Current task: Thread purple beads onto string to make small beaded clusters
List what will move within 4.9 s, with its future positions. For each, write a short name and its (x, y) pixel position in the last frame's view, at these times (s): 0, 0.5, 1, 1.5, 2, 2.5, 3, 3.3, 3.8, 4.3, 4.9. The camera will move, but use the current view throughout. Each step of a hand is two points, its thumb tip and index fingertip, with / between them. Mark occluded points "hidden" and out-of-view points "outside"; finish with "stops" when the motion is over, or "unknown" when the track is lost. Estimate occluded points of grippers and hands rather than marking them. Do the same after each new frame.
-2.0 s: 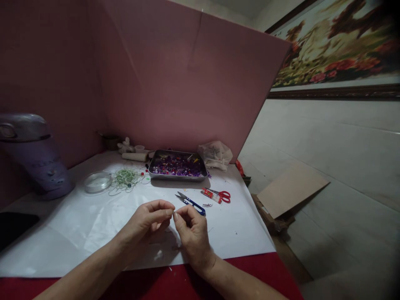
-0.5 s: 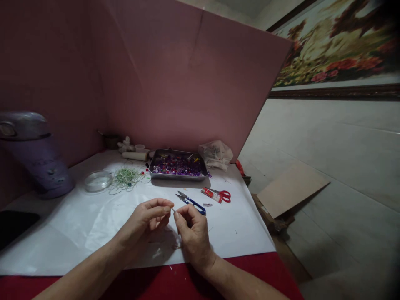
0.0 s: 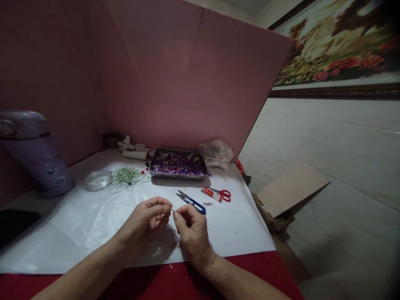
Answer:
tan string: (177, 243) (177, 245) (179, 239) (179, 229) (179, 230) (191, 228) (191, 228) (188, 228) (186, 228) (184, 231) (183, 231)
red lighter: (212, 194) (212, 194) (212, 194) (212, 194) (212, 194) (212, 194) (206, 188) (193, 186) (189, 197) (185, 206) (183, 208)
left hand: (172, 208)/(170, 208) (171, 206)/(169, 203) (177, 208)/(174, 211) (181, 210)/(174, 219) (181, 210)/(173, 224) (181, 209)/(172, 221) (180, 208)/(172, 219) (179, 205)/(172, 217) (178, 205)/(170, 216) (179, 208)/(172, 218) (180, 208)/(172, 219)
right hand: (175, 214)/(175, 221) (177, 212)/(177, 220) (179, 210)/(178, 219) (180, 207)/(175, 207) (179, 207)/(178, 213) (209, 186)/(204, 187) (214, 194)/(207, 193) (195, 193)/(189, 195) (191, 192)/(187, 212) (187, 196)/(184, 221) (184, 197)/(183, 222)

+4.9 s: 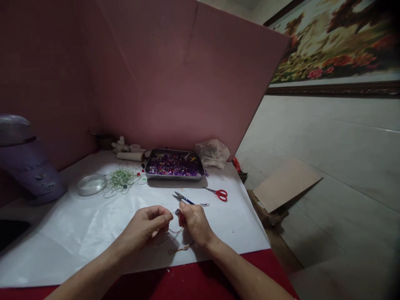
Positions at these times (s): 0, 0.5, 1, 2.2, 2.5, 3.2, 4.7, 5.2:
tan string: (180, 237) (180, 236) (186, 232) (186, 231) (176, 235) (171, 236) (184, 231) (179, 232)
red lighter: (179, 213) (180, 213) (204, 191) (210, 195) stops
blue thread snips: (186, 201) (186, 201) (186, 201) (186, 201) (186, 201) (186, 201) (185, 199) (173, 210)
left hand: (176, 213)/(169, 224) (176, 212)/(169, 224) (176, 214)/(170, 223) (177, 214)/(171, 223) (173, 208)/(169, 215) stops
right hand: (181, 201)/(180, 226) (181, 200)/(180, 225) (204, 188)/(205, 191) (189, 196)/(190, 207) (174, 210)/(174, 205) (168, 213)/(172, 219) (195, 204)/(188, 203) (178, 204)/(174, 216)

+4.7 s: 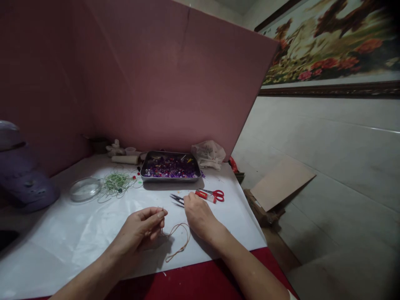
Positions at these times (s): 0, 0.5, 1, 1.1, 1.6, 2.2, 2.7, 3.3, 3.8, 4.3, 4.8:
tan string: (180, 233) (175, 235) (174, 235) (174, 235) (175, 235) (176, 235) (179, 234) (170, 248) (174, 241) (173, 248) (173, 253)
blue thread snips: (181, 201) (169, 212) (167, 212) (167, 212) (167, 213) (167, 213) (190, 197) (194, 205) stops
left hand: (169, 210)/(165, 217) (166, 210)/(164, 218) (167, 211)/(164, 221) (167, 211)/(163, 222) (167, 213)/(163, 224) (168, 212)/(163, 223) (167, 210)/(165, 217) (169, 213)/(169, 212) (159, 203)/(164, 207) (166, 211)/(162, 221) (160, 206)/(157, 213)
right hand: (191, 206)/(185, 205) (174, 206)/(170, 218) (170, 212)/(170, 220) (170, 212)/(169, 221) (171, 210)/(168, 224) (171, 211)/(168, 224) (187, 199)/(188, 199) (163, 219)/(160, 213) (168, 215)/(171, 221) (169, 221)/(167, 223) (172, 217)/(170, 221)

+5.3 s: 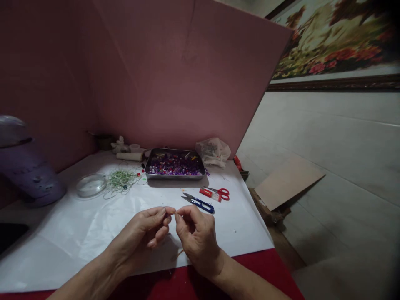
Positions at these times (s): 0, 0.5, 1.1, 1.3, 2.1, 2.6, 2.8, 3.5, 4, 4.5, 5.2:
tan string: (179, 251) (172, 220) (172, 220) (171, 219) (172, 221) (172, 220) (172, 220) (172, 220) (175, 219) (177, 253) (176, 256)
left hand: (173, 209)/(174, 212) (171, 209)/(173, 215) (169, 208)/(170, 219) (169, 208)/(169, 220) (171, 209)/(169, 220) (172, 210)/(168, 220) (172, 209)/(169, 221) (172, 209)/(169, 222) (174, 211)/(175, 214) (172, 210)/(172, 213) (172, 210)/(169, 220)
right hand: (178, 217)/(175, 219) (175, 221)/(173, 226) stops

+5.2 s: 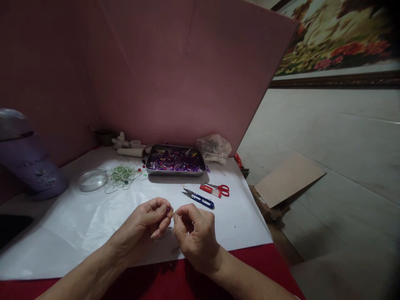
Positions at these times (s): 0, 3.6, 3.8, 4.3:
tan string: (176, 248) (154, 229) (163, 238) (169, 275)
purple bead: hidden (176, 149) (160, 171) (164, 207)
left hand: (172, 204)/(169, 213) (179, 149)/(176, 149) (167, 170)/(163, 173) (167, 206)/(167, 204)
right hand: (178, 217)/(176, 219) (159, 215)/(159, 218) (162, 210)/(163, 216) (168, 216)/(166, 223)

